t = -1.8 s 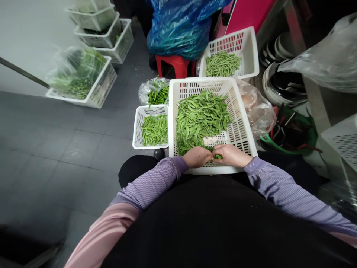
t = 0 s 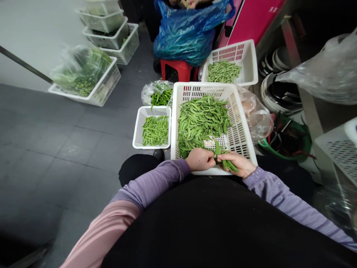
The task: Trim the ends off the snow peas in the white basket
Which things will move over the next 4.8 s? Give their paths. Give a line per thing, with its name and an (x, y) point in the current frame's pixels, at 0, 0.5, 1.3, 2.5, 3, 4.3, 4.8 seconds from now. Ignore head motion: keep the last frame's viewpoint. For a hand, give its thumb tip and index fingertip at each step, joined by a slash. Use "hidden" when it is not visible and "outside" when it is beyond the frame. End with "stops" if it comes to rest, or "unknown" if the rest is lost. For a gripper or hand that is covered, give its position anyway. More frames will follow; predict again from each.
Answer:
bunch of green snow peas: (225, 160) (237, 172) (223, 160) (222, 143) (226, 153) (225, 141) (214, 135)
left hand: (213, 160)/(208, 164) (199, 141)/(197, 144) (213, 165)/(207, 167) (206, 156)/(205, 156) (212, 156)/(210, 157) (207, 155)/(208, 158) (205, 157)/(204, 159)
right hand: (216, 158)/(218, 159) (229, 169)/(231, 170) (220, 166)/(220, 162) (217, 140)/(217, 140) (218, 146)/(220, 148) (217, 143)/(216, 143) (212, 135)/(212, 132)

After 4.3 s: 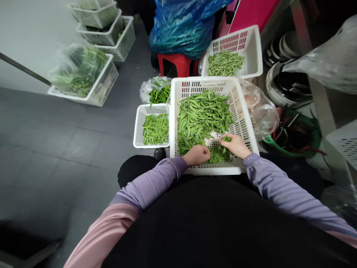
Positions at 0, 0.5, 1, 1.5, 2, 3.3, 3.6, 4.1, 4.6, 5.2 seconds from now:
bunch of green snow peas: (226, 140) (215, 132) (229, 147) (224, 152) (228, 149) (225, 152) (222, 155) (218, 152) (202, 117) hidden
left hand: (207, 155)/(209, 158) (205, 157)/(205, 158) (211, 149)/(210, 147) (213, 162)/(210, 163) (210, 146)/(213, 139) (209, 156)/(209, 155) (209, 157)/(208, 156) (207, 146)/(209, 149) (205, 160)/(208, 156) (203, 149)/(206, 140)
right hand: (218, 142)/(218, 142) (213, 133)/(213, 130) (222, 141)/(219, 140) (216, 150)/(214, 149) (221, 148)/(216, 148) (220, 156)/(216, 153) (220, 159)/(217, 159) (210, 152)/(209, 149) (190, 107)/(189, 107) (173, 110)/(175, 109)

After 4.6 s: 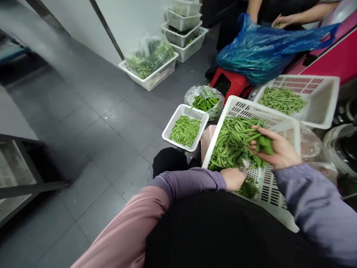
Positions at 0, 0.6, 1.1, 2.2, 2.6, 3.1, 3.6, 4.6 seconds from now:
bunch of green snow peas: hidden hidden (261, 181) (261, 197) (255, 191) (253, 164) (261, 182) (257, 193)
left hand: (238, 184)/(241, 181) (242, 173)/(245, 165) (255, 181)/(258, 178) (244, 183)/(252, 178) (250, 190)/(243, 192) (237, 186)/(239, 186) (250, 182)/(244, 181) (247, 191)/(241, 191)
right hand: (255, 129)/(253, 128) (235, 124)/(235, 124) (263, 177)/(264, 181) (258, 191)/(260, 192) (252, 195)/(254, 198) (255, 166)/(251, 165) (258, 174)/(262, 179) (253, 196)/(254, 196)

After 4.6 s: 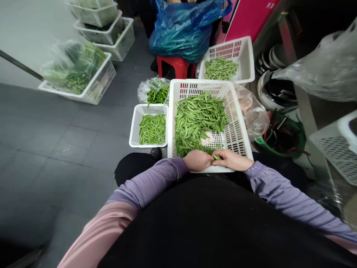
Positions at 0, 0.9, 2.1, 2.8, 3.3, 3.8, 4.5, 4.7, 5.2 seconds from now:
bunch of green snow peas: (216, 157) (209, 141) (221, 146) (225, 137) (212, 136) (215, 143) (223, 143) (217, 148) (226, 146)
left hand: (209, 160)/(207, 162) (201, 153)/(201, 155) (212, 155)/(212, 155) (205, 160)/(207, 159) (202, 155)/(204, 154) (213, 142)/(214, 142) (206, 141)/(206, 144) (210, 145)/(209, 149) (206, 153)/(205, 156)
right hand: (212, 162)/(214, 161) (201, 135)/(207, 137) (215, 145)/(221, 145) (219, 130)/(221, 134) (209, 140)/(210, 137) (207, 148)/(209, 144) (212, 144)/(215, 144) (214, 147)/(211, 146) (217, 147)/(217, 145)

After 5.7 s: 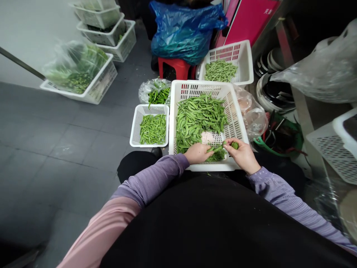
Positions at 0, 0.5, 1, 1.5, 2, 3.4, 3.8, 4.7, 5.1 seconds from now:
bunch of green snow peas: (232, 145) (222, 145) (240, 146) (214, 147) (220, 148) (224, 151) (222, 151) (222, 153) (225, 150)
left hand: (215, 152)/(211, 153) (213, 147)/(208, 154) (214, 150)/(215, 144) (210, 144)/(216, 138) (208, 144)/(212, 140) (212, 152)/(208, 156) (210, 146)/(209, 152) (216, 150)/(215, 155) (210, 151)/(210, 156)
right hand: (225, 144)/(225, 144) (212, 153)/(215, 152) (236, 137)/(235, 137) (206, 148)/(209, 148) (209, 148)/(213, 149) (221, 149)/(221, 147) (219, 138)/(221, 145) (223, 152)/(218, 150) (215, 150)/(215, 150)

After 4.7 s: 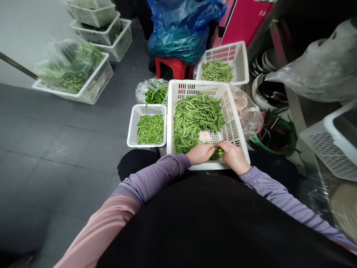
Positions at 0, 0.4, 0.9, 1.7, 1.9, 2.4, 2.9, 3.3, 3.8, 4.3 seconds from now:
bunch of green snow peas: (220, 152) (222, 148) (234, 144) (218, 142) (219, 141) (213, 135) (221, 149) (222, 155) (226, 159) (219, 143)
left hand: (214, 149)/(213, 154) (208, 150)/(208, 155) (203, 155)/(208, 143) (204, 150)/(206, 156) (202, 158)/(201, 160) (201, 155)/(197, 157) (212, 155)/(209, 157) (203, 148)/(201, 151) (212, 156)/(211, 156) (206, 151)/(209, 156)
right hand: (221, 150)/(215, 149) (213, 149)/(213, 148) (222, 145)/(223, 143) (211, 137)/(212, 141) (211, 134)/(214, 135) (203, 138)/(208, 136) (211, 143)/(217, 144) (213, 153)/(215, 150) (217, 156)/(217, 157) (213, 138)/(217, 140)

